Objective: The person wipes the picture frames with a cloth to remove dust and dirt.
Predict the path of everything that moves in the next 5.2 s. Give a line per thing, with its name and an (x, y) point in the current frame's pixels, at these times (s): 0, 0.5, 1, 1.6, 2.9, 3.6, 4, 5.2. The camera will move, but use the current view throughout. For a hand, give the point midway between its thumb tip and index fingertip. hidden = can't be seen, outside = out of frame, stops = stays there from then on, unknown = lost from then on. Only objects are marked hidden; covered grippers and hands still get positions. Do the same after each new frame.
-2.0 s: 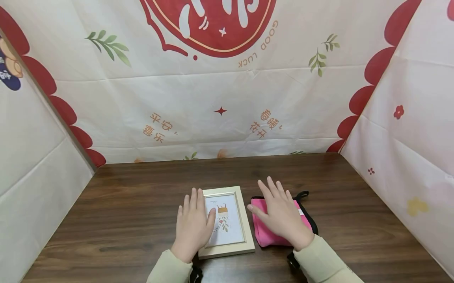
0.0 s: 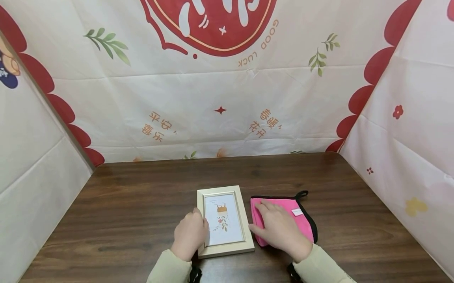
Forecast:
pink cloth with black trim: (282, 221) (282, 221) (281, 220) (282, 220) (270, 210) (270, 219) stops
left hand: (207, 215) (207, 215) (209, 220) (209, 219) (211, 217) (211, 216) (211, 225) (212, 236)
right hand: (260, 215) (261, 222) (263, 229) (266, 230) (264, 213) (254, 227) (253, 228) (255, 234)

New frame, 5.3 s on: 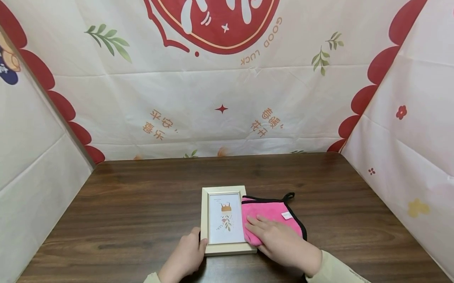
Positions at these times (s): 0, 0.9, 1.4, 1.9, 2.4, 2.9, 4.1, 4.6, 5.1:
pink cloth with black trim: (271, 222) (273, 228) (273, 231) (273, 231) (272, 229) (271, 226) (267, 217) (266, 213) (265, 211)
right hand: (258, 235) (259, 242) (260, 244) (260, 244) (258, 242) (257, 240) (251, 228) (250, 224) (250, 220)

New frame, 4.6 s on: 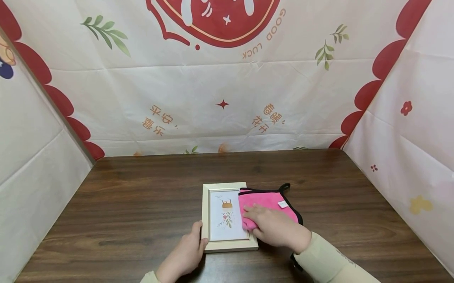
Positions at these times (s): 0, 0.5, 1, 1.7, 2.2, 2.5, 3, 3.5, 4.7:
pink cloth with black trim: (267, 211) (267, 208) (266, 204) (265, 203) (265, 201) (265, 200) (263, 197) (263, 195) (261, 190)
right hand: (251, 221) (251, 218) (250, 214) (250, 211) (250, 211) (250, 209) (249, 204) (249, 201) (249, 195)

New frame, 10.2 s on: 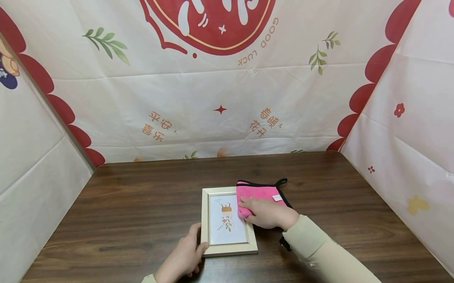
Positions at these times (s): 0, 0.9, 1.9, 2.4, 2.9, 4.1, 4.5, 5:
pink cloth with black trim: (263, 202) (265, 206) (266, 211) (266, 213) (266, 215) (268, 220) (268, 222) (269, 224)
right hand: (247, 210) (248, 214) (249, 219) (249, 222) (250, 225) (251, 230) (251, 232) (251, 234)

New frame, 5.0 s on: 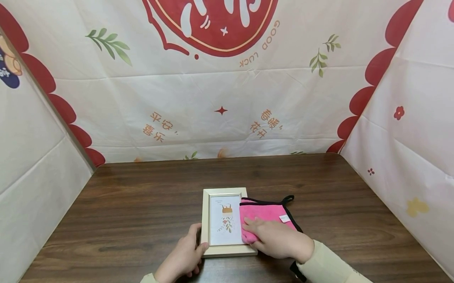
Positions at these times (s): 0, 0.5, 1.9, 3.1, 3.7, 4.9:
pink cloth with black trim: (269, 225) (270, 228) (272, 236) (273, 241) stops
right hand: (252, 235) (252, 236) (252, 246) (253, 253) (253, 256) (252, 252)

